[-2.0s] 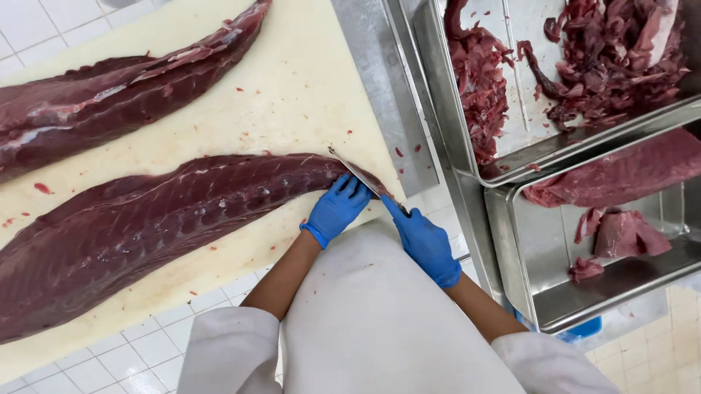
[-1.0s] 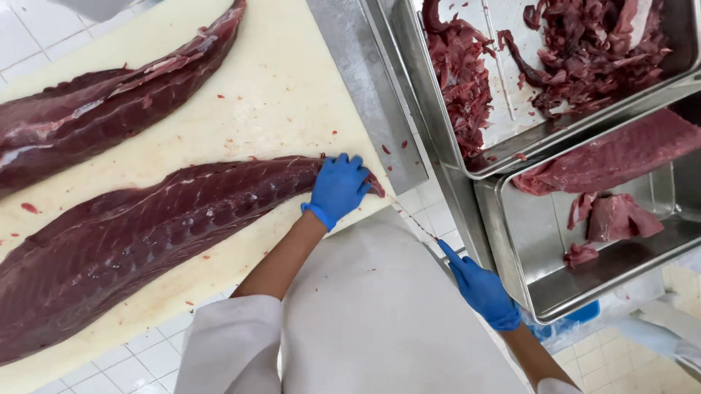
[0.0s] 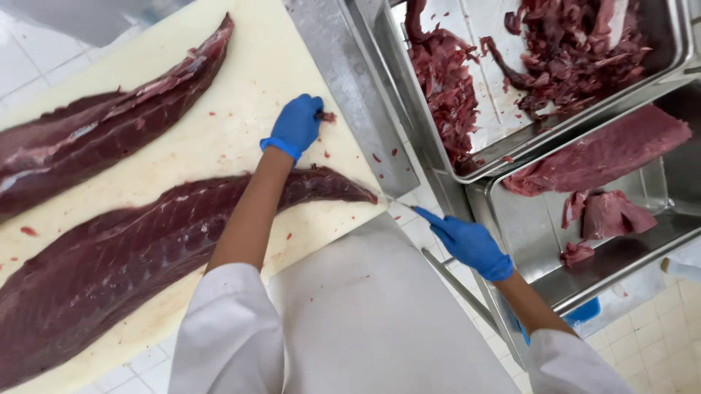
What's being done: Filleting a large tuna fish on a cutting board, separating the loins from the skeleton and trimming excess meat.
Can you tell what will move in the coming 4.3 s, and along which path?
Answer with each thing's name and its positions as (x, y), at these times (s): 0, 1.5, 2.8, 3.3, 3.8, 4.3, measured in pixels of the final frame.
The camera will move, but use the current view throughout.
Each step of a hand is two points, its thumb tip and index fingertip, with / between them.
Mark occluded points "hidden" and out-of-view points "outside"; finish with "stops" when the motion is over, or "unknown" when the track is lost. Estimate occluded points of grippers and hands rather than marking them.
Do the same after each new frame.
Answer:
black-handled knife: (414, 210) (51, 309) outside (92, 363) (147, 329) (245, 226)
thin dark tuna trimming: hidden hidden outside outside (83, 366) (167, 311)
left hand: (318, 116)/(319, 112) outside outside outside (106, 337)/(91, 337) (194, 287)/(193, 277)
right hand: (433, 230)/(417, 209) (81, 330)/(78, 311) (59, 380)/outside (116, 356)/(95, 366) (194, 334)/(153, 334) (285, 259)/(255, 218)

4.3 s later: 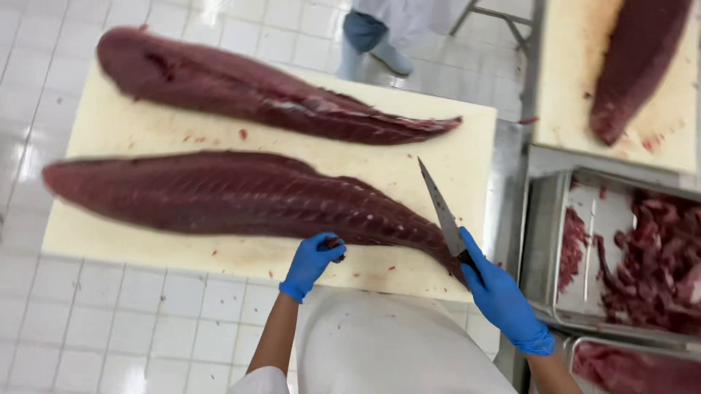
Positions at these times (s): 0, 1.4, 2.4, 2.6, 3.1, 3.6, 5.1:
black-handled knife: (451, 230) (367, 152) (267, 129) (264, 139) (282, 133) (367, 155) (439, 198)
dark red trimmed tuna loin: (252, 197) (252, 197) (252, 197) (252, 197) (252, 197) (252, 197) (269, 202)
left hand: (343, 247)/(342, 241) (157, 209)/(159, 193) (50, 194)/(36, 210) (96, 218)/(93, 204) (61, 175)/(57, 181) (140, 150)/(142, 148) (252, 158)/(252, 156)
right hand: (464, 270)/(463, 230) (379, 177)/(380, 162) (282, 152)/(285, 137) (279, 162)/(283, 146) (296, 159)/(301, 144) (378, 185)/(383, 167) (301, 161)/(297, 158)

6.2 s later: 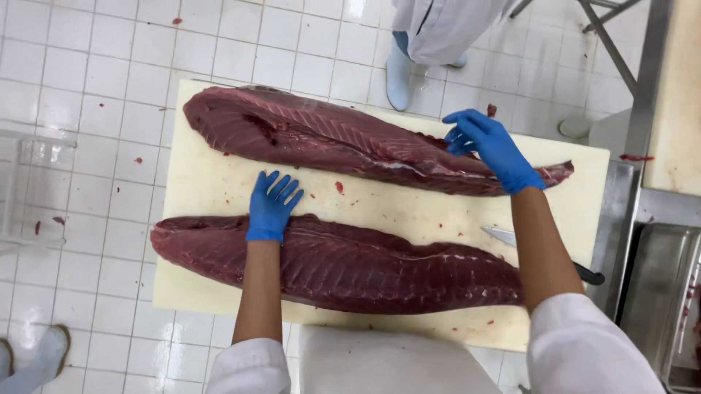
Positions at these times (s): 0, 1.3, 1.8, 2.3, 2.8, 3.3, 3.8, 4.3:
black-handled knife: (537, 252) (537, 252) (537, 252) (537, 252) (544, 252) (596, 268) (488, 195) (340, 141)
pinkish tuna loin with ragged dark edge: (361, 144) (351, 133) (356, 170) (366, 187) (388, 199) (367, 188) stops
left hand: (269, 173)/(279, 171) (171, 114)/(209, 100) (170, 120)/(204, 121) (147, 147)/(174, 156) (302, 183)/(303, 176) (329, 202)/(334, 188) (301, 209)/(318, 211) (241, 173)/(245, 152)
right hand: (458, 120)/(446, 119) (543, 165)/(505, 152) (527, 183)/(486, 170) (583, 248)/(535, 224) (553, 270)/(560, 259) (611, 294)/(616, 285) (496, 226)/(506, 205) (369, 160)/(361, 145)

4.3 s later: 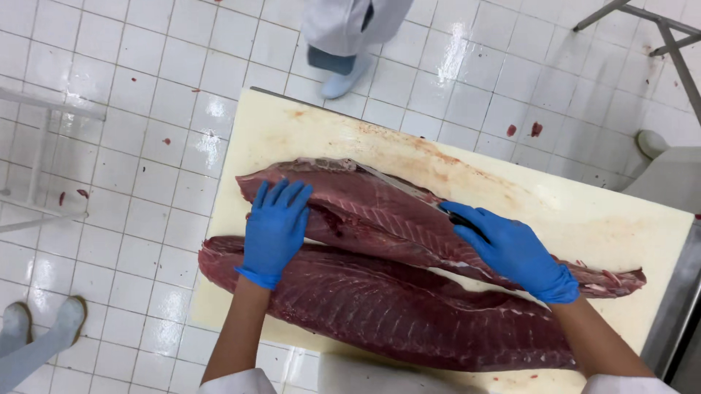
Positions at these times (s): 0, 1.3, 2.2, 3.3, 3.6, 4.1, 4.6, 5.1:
black-handled knife: (427, 199) (333, 195) (344, 163) (298, 185) (309, 180) (379, 172) (305, 178) (335, 170)
left hand: (305, 211)/(312, 190) (313, 232)/(312, 205) (309, 215)/(308, 195) (296, 211)/(300, 195) (295, 212)/(301, 195) (296, 217)/(302, 200) (297, 218)/(302, 203) (298, 220)/(302, 205)
right hand: (457, 225)/(445, 202) (370, 221)/(347, 192) (373, 178)/(366, 168) (330, 198)/(314, 175) (340, 190)/(326, 172) (399, 167)/(391, 168) (336, 187)/(323, 178) (361, 175)/(354, 169)

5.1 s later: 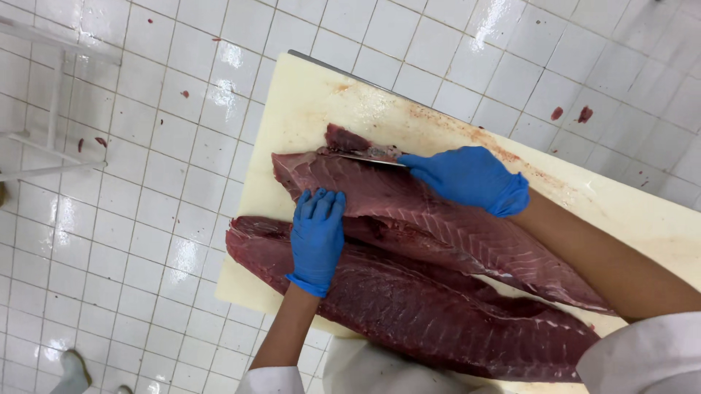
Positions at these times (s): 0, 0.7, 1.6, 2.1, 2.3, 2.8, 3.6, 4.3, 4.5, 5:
black-handled knife: (386, 162) (402, 183) (401, 178) (425, 165) (438, 174) (394, 170) (475, 166) (379, 172) (382, 168) (502, 193)
left hand: (336, 210)/(342, 196) (359, 204)/(368, 189) (356, 206)/(367, 193) (352, 213)/(365, 201) (353, 212)/(364, 200) (353, 209)/(364, 196) (356, 223)/(354, 198) (349, 221)/(356, 202) (348, 222)/(354, 202) (391, 234)/(384, 203)
right hand: (417, 173)/(406, 163) (442, 209)/(423, 187) (437, 199)/(418, 177) (460, 170)/(445, 169) (482, 190)/(464, 181) (426, 187)/(404, 172) (499, 188)/(479, 177) (411, 189)/(396, 173) (411, 177)/(395, 165) (542, 209)/(515, 195)

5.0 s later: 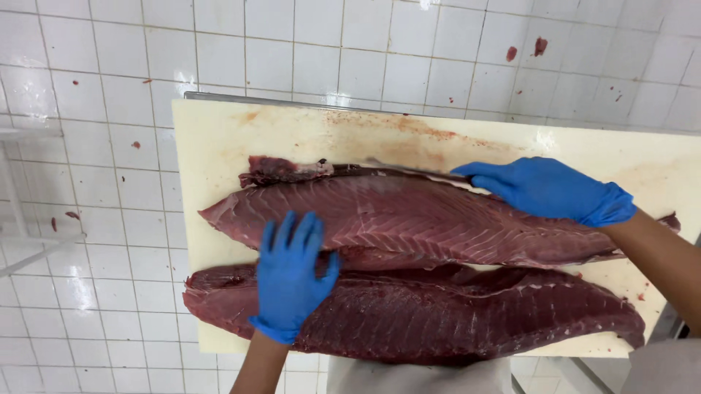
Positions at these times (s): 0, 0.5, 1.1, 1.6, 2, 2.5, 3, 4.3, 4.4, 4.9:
black-handled knife: (440, 175) (375, 210) (318, 195) (326, 192) (416, 188) (483, 183) (382, 194) (489, 210) (501, 214) (559, 228)
left hand: (337, 252)/(320, 222) (351, 262)/(352, 229) (348, 257)/(351, 228) (349, 254)/(352, 226) (345, 259)/(350, 231) (406, 259)/(396, 214) (396, 261)/(393, 224) (394, 267)/(392, 232) (393, 267)/(392, 231) (399, 265)/(395, 229)
right hand: (481, 183)/(456, 171) (441, 218)/(392, 212) (347, 209)/(326, 186) (357, 198)/(339, 183) (442, 199)/(426, 189) (519, 209)/(495, 181) (412, 204)/(390, 188) (514, 222)/(496, 208) (530, 228)/(509, 211) (595, 245)/(569, 221)

